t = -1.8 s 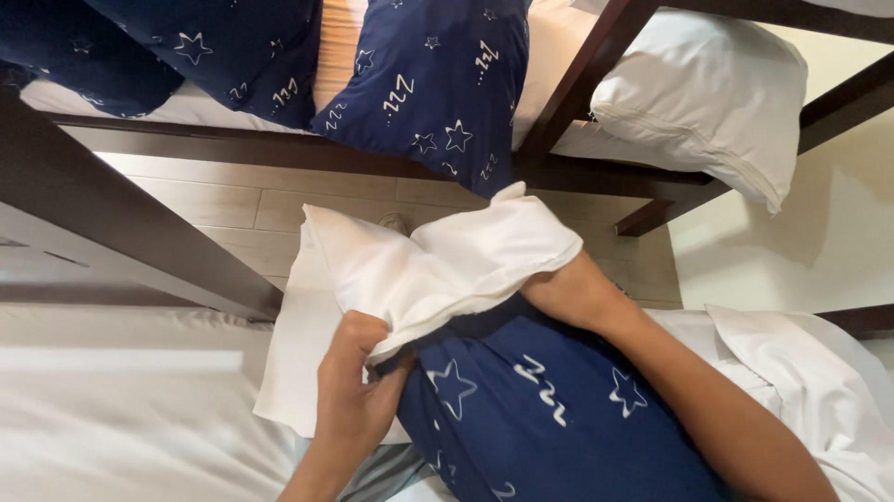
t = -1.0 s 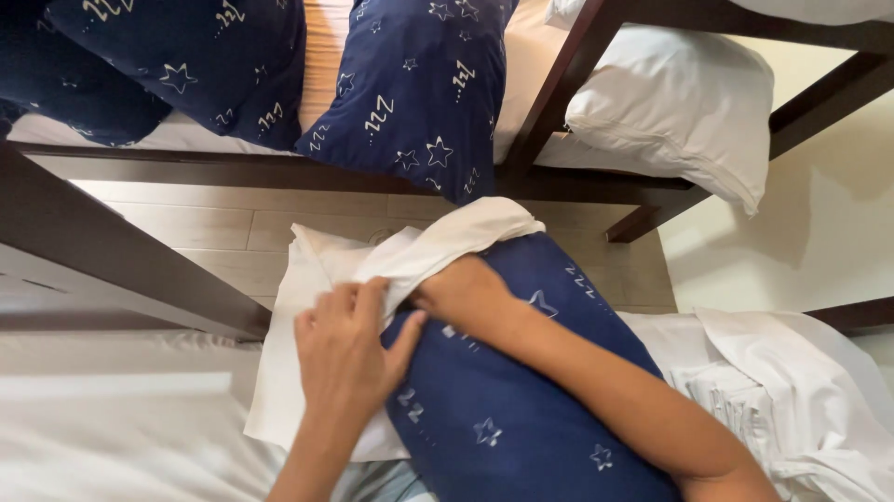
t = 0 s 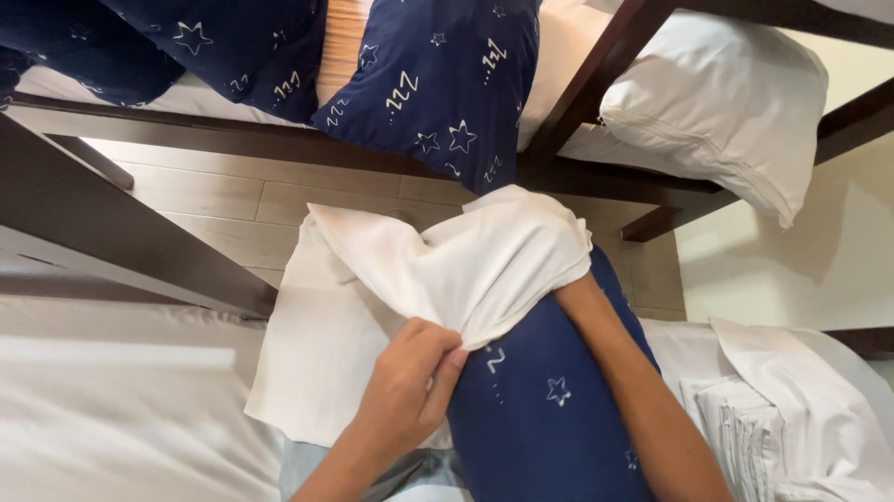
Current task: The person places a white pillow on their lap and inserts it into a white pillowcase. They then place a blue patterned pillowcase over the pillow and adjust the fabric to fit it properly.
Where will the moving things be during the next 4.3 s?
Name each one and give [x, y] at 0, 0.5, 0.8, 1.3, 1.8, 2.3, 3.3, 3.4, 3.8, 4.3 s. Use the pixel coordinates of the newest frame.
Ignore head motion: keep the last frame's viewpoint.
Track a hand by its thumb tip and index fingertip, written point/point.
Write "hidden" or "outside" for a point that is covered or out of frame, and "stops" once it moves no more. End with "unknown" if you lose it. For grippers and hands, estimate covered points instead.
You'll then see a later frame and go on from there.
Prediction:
navy star-patterned pillow: [545, 390] [530, 384] [543, 386] [535, 378] [524, 385] [530, 381] [540, 381] [535, 383] [555, 410] [573, 429]
white pillowcase: [475, 265] [476, 272] [477, 260] [486, 254] [472, 276] [470, 280] [476, 279] [473, 285] [487, 298] [471, 315]
left hand: [437, 326]/[432, 322] [443, 275]/[434, 255] [533, 367]/[530, 348] [421, 311]/[419, 299] [417, 290]/[405, 268] [408, 304]/[377, 268] [423, 353]/[427, 353] [430, 365]/[430, 365] [494, 387]/[467, 314] [457, 404]/[429, 348]
right hand: [499, 247]/[504, 213] [481, 264]/[498, 211] [478, 274]/[508, 211] [492, 274]/[531, 203] [485, 284]/[506, 218] [496, 318]/[502, 272] [466, 332]/[460, 288] [466, 335]/[460, 290] [490, 364]/[484, 320] [597, 301]/[598, 285]

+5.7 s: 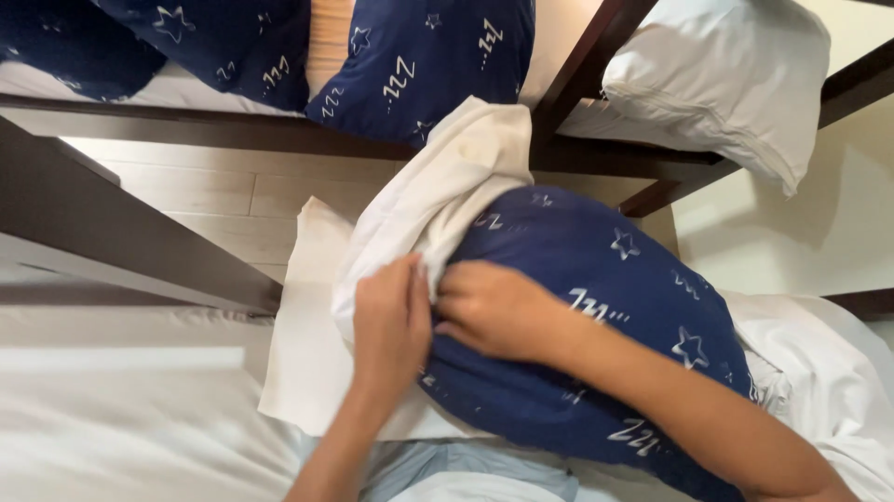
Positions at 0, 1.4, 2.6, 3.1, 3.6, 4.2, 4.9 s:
navy star-patterned pillow: [587, 328] [586, 319] [594, 323] [602, 323] [604, 327] [615, 342] [601, 353]
white pillowcase: [426, 209] [416, 243] [448, 262] [444, 250] [459, 248] [470, 271] [450, 241]
left hand: [429, 289]/[426, 278] [259, 264]/[282, 264] [404, 357]/[407, 342] [499, 324]/[497, 322] [409, 345]/[401, 337] [409, 340]/[379, 303] [378, 332]/[356, 303]
right hand: [452, 330]/[444, 304] [473, 334]/[465, 313] [478, 324]/[470, 300] [480, 314]/[471, 289] [484, 309]/[474, 277] [503, 322]/[494, 275] [633, 251]/[648, 226]

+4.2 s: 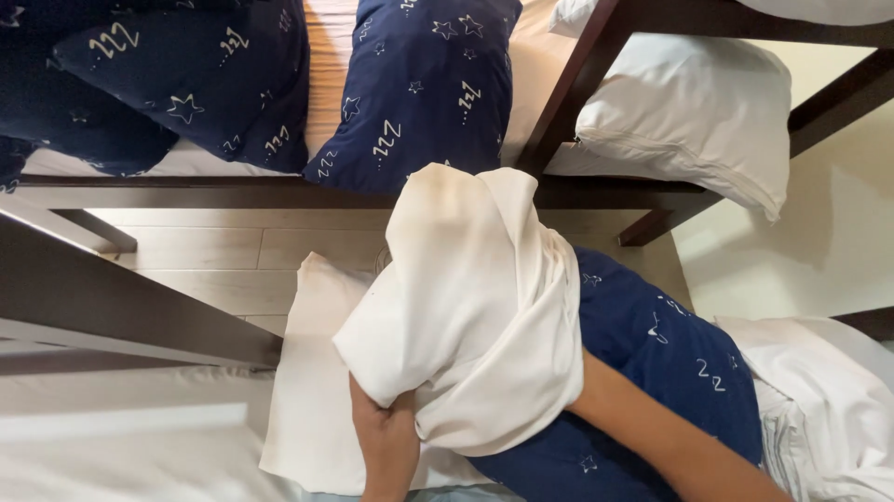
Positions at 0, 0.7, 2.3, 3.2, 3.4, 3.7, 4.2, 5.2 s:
navy star-patterned pillow: [615, 370] [598, 382] [570, 386] [566, 392] [569, 377] [566, 366] [582, 366] [579, 362]
white pillowcase: [468, 307] [447, 279] [383, 323] [462, 287] [457, 294] [427, 313] [449, 290] [457, 287]
left hand: [413, 379]/[382, 344] [382, 372]/[361, 345] [465, 341]/[456, 335] [447, 412]/[438, 387] [473, 415]/[458, 398] [405, 310]/[382, 296] [453, 375]/[420, 350] [481, 389]/[475, 380]
right hand: [503, 356]/[491, 309] [617, 282]/[630, 257] [449, 378]/[438, 343] [469, 347]/[457, 325] [475, 349]/[463, 328] [480, 349]/[469, 328] [483, 351]/[473, 329] [470, 352]/[457, 333]

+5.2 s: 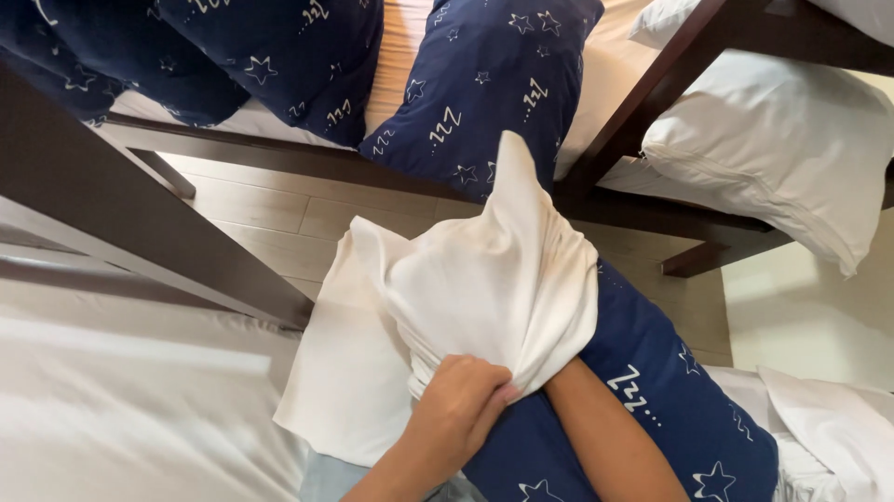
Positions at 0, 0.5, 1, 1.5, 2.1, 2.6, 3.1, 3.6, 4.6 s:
navy star-patterned pillow: [608, 383] [614, 386] [600, 383] [603, 384] [603, 381] [603, 380] [630, 406] [672, 446] [602, 381]
white pillowcase: [496, 286] [494, 305] [475, 305] [479, 307] [476, 320] [480, 306] [498, 301] [512, 292] [463, 261]
left hand: [509, 390]/[504, 380] [451, 375]/[451, 376] [489, 278]/[484, 275] [431, 326]/[417, 292] [375, 273]/[369, 265] [476, 335]/[471, 319] [465, 340]/[439, 291] [463, 374]/[431, 309] [473, 343]/[473, 312]

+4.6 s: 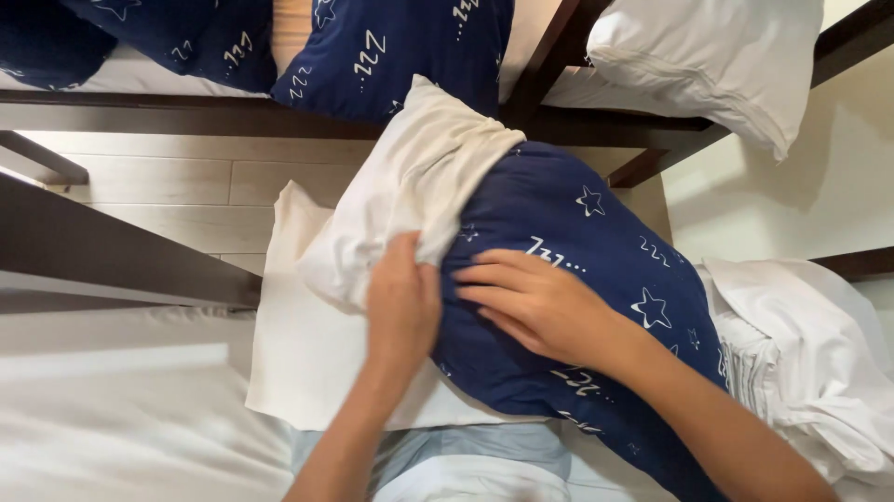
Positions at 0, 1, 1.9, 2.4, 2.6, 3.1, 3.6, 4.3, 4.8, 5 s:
white pillowcase: [412, 195] [397, 231] [417, 213] [438, 221] [446, 230] [434, 237] [429, 236] [435, 237] stops
left hand: [435, 280]/[431, 248] [420, 330]/[391, 291] [462, 265]/[457, 264] [412, 295]/[404, 290] [418, 301]/[412, 301] [390, 238]/[382, 241] [367, 235]/[353, 239] [412, 238]/[405, 239] [390, 312]/[372, 304] [382, 309]/[382, 314]
right hand: [490, 314]/[476, 293] [467, 287]/[451, 275] [476, 302]/[459, 290] [479, 299]/[463, 286] [480, 297]/[463, 284] [491, 292]/[476, 276] [491, 290]/[476, 274] [483, 292]/[466, 276] [479, 298]/[460, 282] [479, 300]/[461, 283]

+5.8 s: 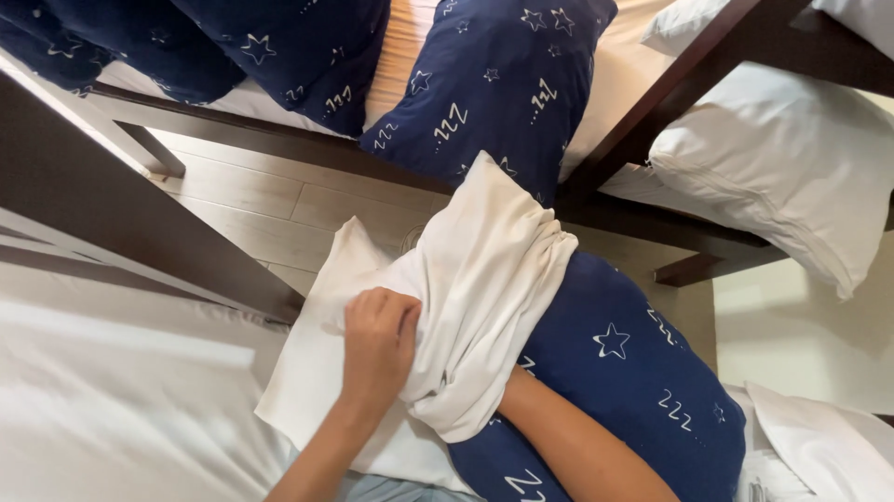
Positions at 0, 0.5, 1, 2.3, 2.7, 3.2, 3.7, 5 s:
navy star-patterned pillow: [587, 370] [613, 386] [600, 407] [585, 382] [579, 400] [601, 432] [577, 421] [614, 427]
white pillowcase: [468, 293] [506, 305] [484, 309] [446, 274] [444, 282] [439, 284] [450, 290] [436, 341]
left hand: [416, 312]/[412, 309] [417, 313]/[395, 277] [390, 322]/[374, 303] [424, 364]/[421, 346] [425, 400]/[423, 389] [520, 346]/[518, 322] [433, 403]/[430, 368] [513, 294]/[494, 234]
right hand: [516, 363]/[502, 341] [532, 344]/[516, 312] [607, 346]/[607, 314] outside/[556, 482] [578, 283]/[586, 243] [494, 383]/[499, 358] [518, 335]/[540, 297] [532, 394]/[540, 348]

